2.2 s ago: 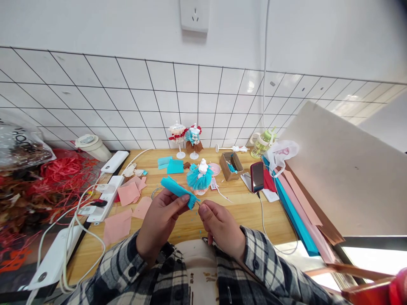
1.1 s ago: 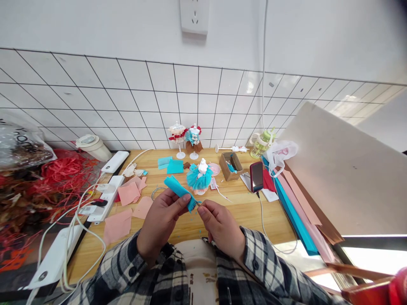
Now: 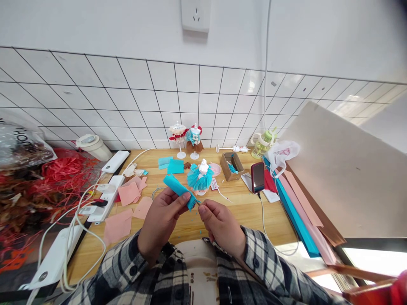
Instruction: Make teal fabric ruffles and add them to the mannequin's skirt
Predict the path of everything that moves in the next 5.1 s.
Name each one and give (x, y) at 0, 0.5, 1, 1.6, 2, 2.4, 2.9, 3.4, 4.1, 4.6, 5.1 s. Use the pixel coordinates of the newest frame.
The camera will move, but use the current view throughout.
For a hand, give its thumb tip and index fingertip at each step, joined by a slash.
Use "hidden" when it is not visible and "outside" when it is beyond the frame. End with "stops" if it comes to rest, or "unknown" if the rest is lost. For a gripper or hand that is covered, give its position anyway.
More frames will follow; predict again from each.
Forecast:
teal fabric strip: (179, 189) (178, 188) (180, 188) (181, 190) (181, 189) (179, 187) (181, 188) (181, 189) (180, 189) (182, 190) (194, 189)
small metal thread snips: (199, 202) (197, 205) (198, 205) (197, 208) (198, 209) (197, 207) (199, 205) (200, 204) (200, 203) (209, 204) (213, 203)
right hand: (200, 206)/(205, 221) (197, 208)/(203, 221) (201, 207)/(202, 224) (201, 208)/(204, 226) (199, 208)/(205, 226) (198, 209)/(209, 225) (200, 206)/(205, 222) (200, 208)/(206, 224) (200, 207)/(205, 221) (198, 206)/(197, 207) (201, 204)/(204, 207)

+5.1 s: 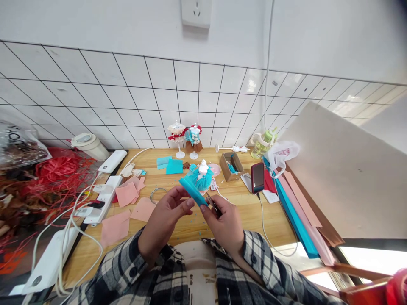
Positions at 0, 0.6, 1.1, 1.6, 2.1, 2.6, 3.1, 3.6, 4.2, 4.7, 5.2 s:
teal fabric strip: (193, 191) (189, 196) (190, 197) (174, 187) (177, 188) (177, 189) (178, 188) (179, 188) (179, 190) (175, 188) (176, 192)
small metal thread snips: (214, 206) (208, 220) (220, 203) (201, 205) (200, 205) (200, 205) (199, 207) (198, 210) stops
left hand: (195, 201)/(194, 196) (192, 201)/(193, 200) (193, 204)/(197, 200) (187, 199)/(188, 197) (192, 200)/(192, 199) (192, 202)/(192, 200) (192, 202)/(191, 200) (192, 203)/(192, 205) (193, 204)/(192, 205) (189, 202)/(189, 200) (191, 204)/(190, 202)
right hand: (201, 207)/(204, 210) (209, 217)/(203, 206) (205, 208)/(207, 214) (206, 209)/(201, 214) (204, 210)/(199, 218) (204, 210)/(201, 221) (202, 212)/(200, 222) (204, 213)/(203, 223) (204, 214)/(205, 229) (203, 214)/(208, 230) (203, 215)/(202, 228)

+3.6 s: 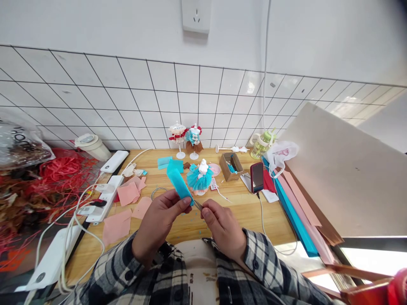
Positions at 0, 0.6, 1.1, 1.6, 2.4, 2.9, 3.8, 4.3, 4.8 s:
small metal thread snips: (198, 206) (199, 207) (198, 206) (199, 207) (199, 206) (199, 207) (198, 209) (198, 211) (208, 205)
right hand: (204, 209)/(203, 219) (203, 210)/(204, 224) (203, 210)/(208, 225) (203, 210)/(202, 224) (201, 211)/(202, 222) (205, 208)/(203, 224) (203, 210)/(202, 226) (201, 213)/(205, 228) (210, 210)/(206, 220)

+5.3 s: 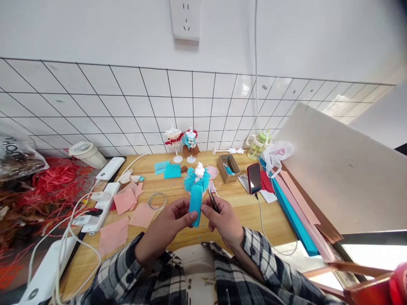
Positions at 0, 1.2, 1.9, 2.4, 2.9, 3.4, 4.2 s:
teal fabric strip: (196, 204) (198, 202) (191, 210) (190, 210) (192, 210) (189, 204) (194, 199)
small metal thread snips: (214, 202) hidden hidden hidden hidden hidden (218, 220)
left hand: (198, 214)/(200, 211) (197, 211)/(189, 212) (199, 215)/(196, 212) (192, 213)/(193, 211) (178, 202)/(189, 202) (181, 204)/(182, 205) (171, 200)/(171, 200)
right hand: (201, 206)/(204, 212) (195, 208)/(193, 203) (195, 217)/(194, 221) (195, 212)/(194, 215) (200, 208)/(200, 210) (209, 205)/(207, 206) (217, 199)/(217, 199)

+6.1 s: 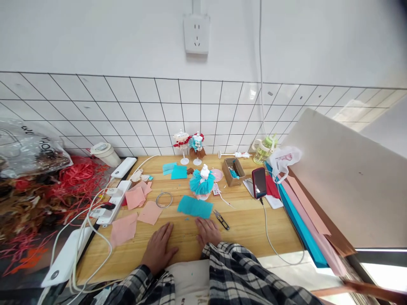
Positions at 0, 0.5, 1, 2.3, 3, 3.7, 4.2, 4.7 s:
left hand: (175, 246)/(173, 224) (181, 239)/(188, 231) (179, 238)/(182, 224) (186, 233)/(184, 231) (165, 230)/(166, 225) (174, 238)/(177, 234) (176, 232)/(180, 226) (177, 234)/(181, 225)
right hand: (195, 240)/(193, 223) (193, 236)/(190, 230) (208, 234)/(203, 223) (195, 241)/(190, 231) (182, 249)/(184, 240) (205, 233)/(204, 233) (234, 168)/(234, 167) (236, 177)/(231, 171)

